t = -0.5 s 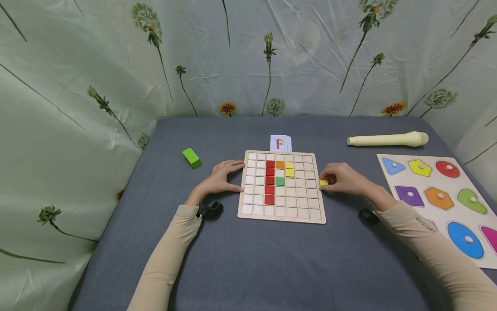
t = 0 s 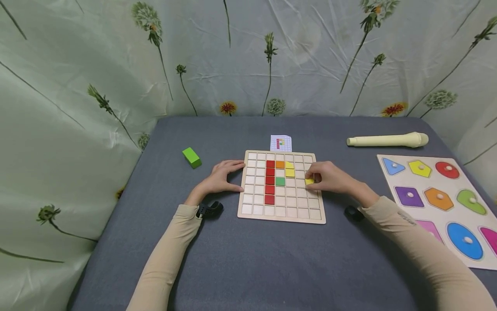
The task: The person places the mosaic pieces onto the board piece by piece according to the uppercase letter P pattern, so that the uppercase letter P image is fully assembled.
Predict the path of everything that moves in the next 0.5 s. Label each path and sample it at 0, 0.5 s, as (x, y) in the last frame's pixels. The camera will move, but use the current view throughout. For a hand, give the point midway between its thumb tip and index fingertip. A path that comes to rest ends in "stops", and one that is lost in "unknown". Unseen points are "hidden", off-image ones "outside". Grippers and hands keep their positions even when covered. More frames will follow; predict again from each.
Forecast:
yellow square mosaic tile: (310, 181) (298, 182)
right hand: (305, 185) (293, 187)

